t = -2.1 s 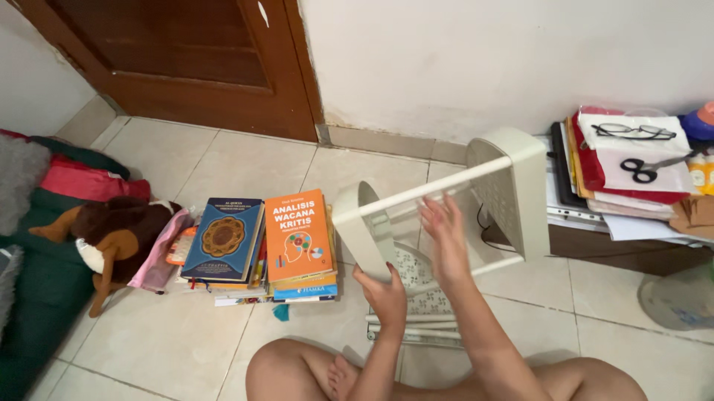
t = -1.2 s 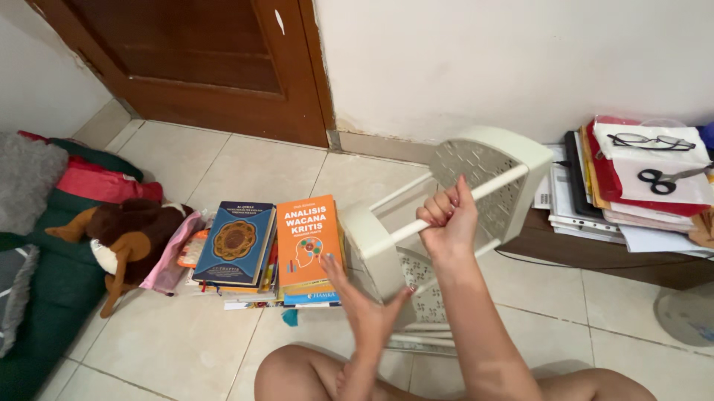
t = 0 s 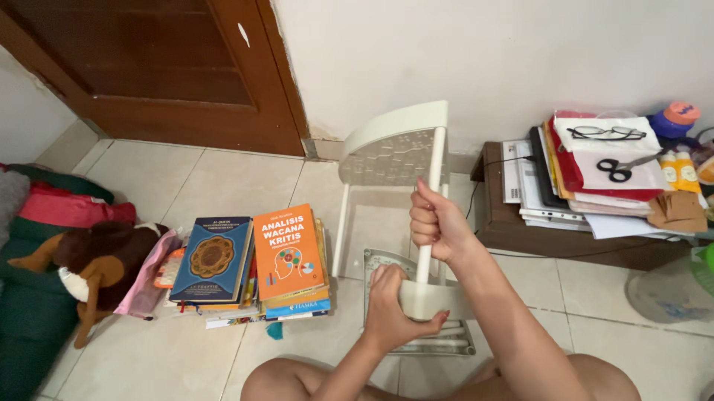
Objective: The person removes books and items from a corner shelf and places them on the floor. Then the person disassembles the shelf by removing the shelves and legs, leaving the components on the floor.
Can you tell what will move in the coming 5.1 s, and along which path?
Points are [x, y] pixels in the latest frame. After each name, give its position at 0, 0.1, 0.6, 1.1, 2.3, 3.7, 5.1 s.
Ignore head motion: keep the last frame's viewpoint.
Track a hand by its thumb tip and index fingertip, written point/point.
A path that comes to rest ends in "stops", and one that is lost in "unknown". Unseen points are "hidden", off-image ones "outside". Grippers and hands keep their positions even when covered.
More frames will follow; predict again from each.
pale perforated corner tray: [396, 147] [400, 147] [426, 151] [413, 203] stops
pale perforated corner tray: [430, 299] [425, 294] [456, 304] [425, 286] [397, 322] [440, 254] [452, 239]
white plastic shelf leg: [431, 206] [428, 205] [432, 208] [442, 199] hidden [320, 246] [412, 259]
white plastic shelf leg: [443, 239] [459, 208] [491, 231] hidden hidden hidden [426, 356]
white plastic shelf leg: [341, 231] [359, 230] [384, 243] [417, 198] [417, 198] [385, 165] [414, 294]
left hand: [443, 314]/[406, 291] [444, 310]/[407, 291] [450, 324]/[414, 301] [461, 312]/[425, 295] [365, 341]/[340, 339] [390, 165]/[389, 163] [290, 259]/[370, 263]
right hand: [422, 182]/[434, 210] [416, 182]/[433, 210] [422, 185]/[435, 215] [430, 190]/[430, 198] [417, 303]/[407, 292] [486, 253]/[492, 246] [471, 264]/[487, 233]

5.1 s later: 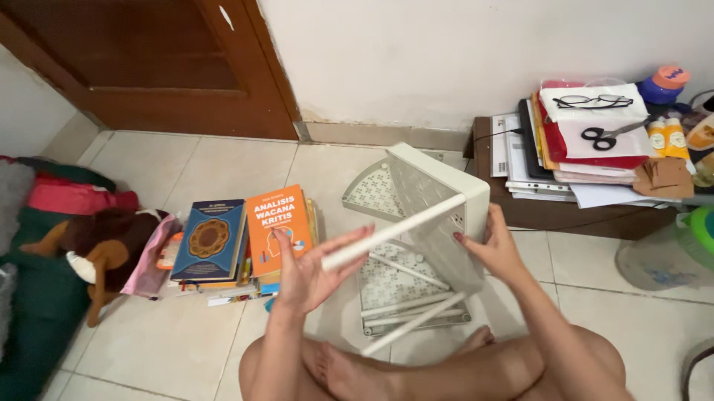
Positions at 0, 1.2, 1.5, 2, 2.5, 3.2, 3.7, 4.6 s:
pale perforated corner tray: [437, 212] [378, 169] [372, 154] [318, 123] [356, 179] [390, 203] [376, 213] [341, 238]
white plastic shelf leg: [393, 231] [425, 170] [441, 149] [438, 179] [372, 264] [387, 258] stops
white plastic shelf leg: [413, 324] [446, 143] [438, 125] [376, 68] [432, 142] [468, 193] [459, 198] [441, 236]
left hand: [278, 236]/[355, 238] [378, 186]/[371, 145] [375, 172]/[366, 132] [332, 154]/[313, 128] [352, 212]/[329, 207] [368, 240]/[347, 221] [354, 250]/[331, 236] [320, 269]/[297, 240]
right hand: [456, 236]/[472, 204] [428, 180]/[416, 191] [423, 158]/[426, 151] [446, 197]/[448, 191] [374, 272]/[370, 255] [459, 187]/[454, 194] [456, 191]/[450, 203] [429, 213]/[425, 234]

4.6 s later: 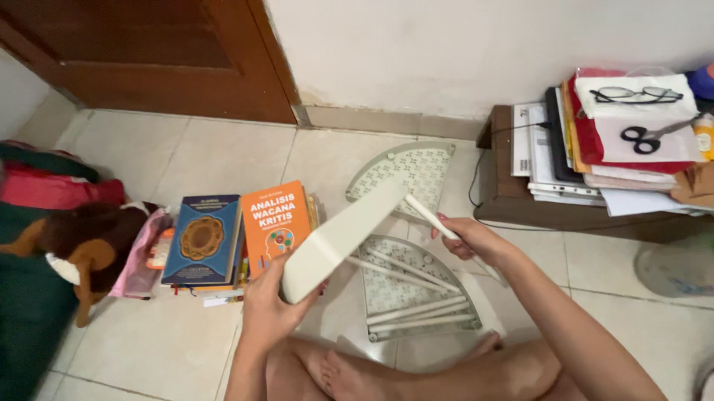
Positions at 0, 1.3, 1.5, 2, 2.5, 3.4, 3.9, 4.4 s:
pale perforated corner tray: [344, 237] [395, 241] [389, 264] [409, 249] stops
left hand: [322, 281]/[296, 249] [408, 282]/[417, 271] [410, 305]/[415, 294] [502, 250]/[486, 212] outside outside outside outside
right hand: [440, 210]/[435, 234] [485, 281]/[486, 266] [469, 285]/[469, 270] [510, 263]/[519, 240] outside outside outside outside

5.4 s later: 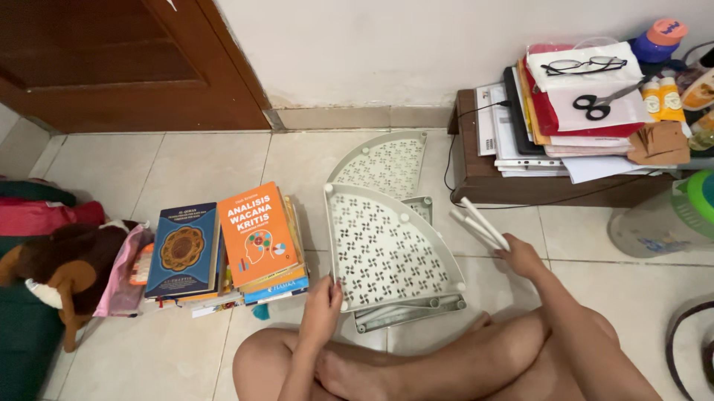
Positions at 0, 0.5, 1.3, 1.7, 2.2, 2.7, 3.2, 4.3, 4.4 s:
pale perforated corner tray: [418, 209] [418, 209] [418, 209] [418, 209] [418, 209] [418, 209] [397, 257] [411, 275] [411, 275]
perforated corner tray with white caps: [385, 251] [400, 256] [398, 261] [391, 251] [249, 240] [245, 254] stops
white plastic shelf leg: [485, 237] [490, 250] [424, 240] [424, 240] [424, 240] [466, 242] [471, 148] [377, 133] [373, 137]
white plastic shelf leg: [491, 234] [491, 246] [507, 257] stops
white plastic shelf leg: [493, 229] [493, 241] [502, 243] stops
left hand: [338, 287]/[332, 292] [350, 285]/[344, 286] [351, 283]/[340, 275] [338, 276]/[331, 261] [214, 290]/[206, 283] [277, 261]/[256, 246] [400, 221]/[385, 207] [392, 233]/[378, 218] [387, 225]/[377, 210]
right hand: [496, 250]/[497, 242] [492, 264]/[501, 243] [447, 280]/[460, 266] [445, 258]/[452, 250] [449, 231]/[451, 220] [480, 262]/[482, 248] [491, 204]/[493, 195] [408, 197]/[412, 190] [400, 200]/[403, 194]

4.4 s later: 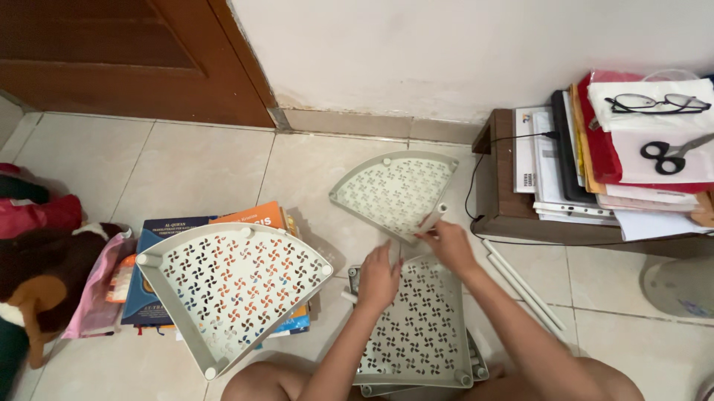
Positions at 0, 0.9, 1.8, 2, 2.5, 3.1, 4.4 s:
pale perforated corner tray: [398, 195] [396, 192] [394, 191] [391, 193] [394, 192] [391, 190] [389, 182]
white plastic shelf leg: [430, 223] [367, 225] [350, 216] [349, 219] [342, 198] [337, 200] [329, 148]
white plastic shelf leg: [524, 295] [511, 271] [491, 195] [485, 194] [460, 208] [463, 209] [432, 225]
white plastic shelf leg: [524, 285] [515, 265] [515, 185] [507, 186] [480, 202] [484, 195] [448, 200]
left hand: [399, 261]/[389, 241] [361, 217]/[353, 209] [390, 234]/[395, 228] [388, 238]/[390, 236] [395, 235]/[397, 234] [401, 236]/[410, 225] [439, 240]/[425, 238]
right hand: [417, 234]/[420, 225] [518, 291]/[533, 272] [485, 199]/[491, 191] [480, 198]/[485, 190] [451, 218]/[462, 209] [459, 224]/[461, 210] [426, 212]/[430, 212]

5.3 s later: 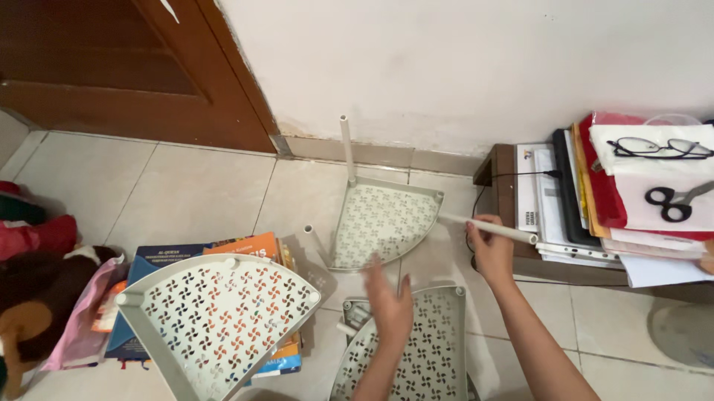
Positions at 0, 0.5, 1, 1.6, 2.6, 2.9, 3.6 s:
pale perforated corner tray: [382, 223] [381, 217] [380, 217] [367, 230] stops
pale perforated corner tray: [422, 348] [422, 348] [422, 348] [422, 348] [448, 325] [415, 250] [367, 151]
white plastic shelf leg: [489, 227] [482, 191] [465, 181] stops
left hand: [407, 280]/[375, 258] [409, 254]/[415, 242] [400, 258]/[413, 244] [382, 289]/[371, 270] [390, 314]/[385, 292] [402, 277]/[371, 264] [264, 229]/[265, 222]
right hand: [469, 225]/[475, 223] [467, 197]/[472, 198] [455, 190]/[464, 189] [466, 295]/[474, 286] [491, 258]/[495, 238] [491, 244]/[511, 227] [449, 116]/[445, 121]

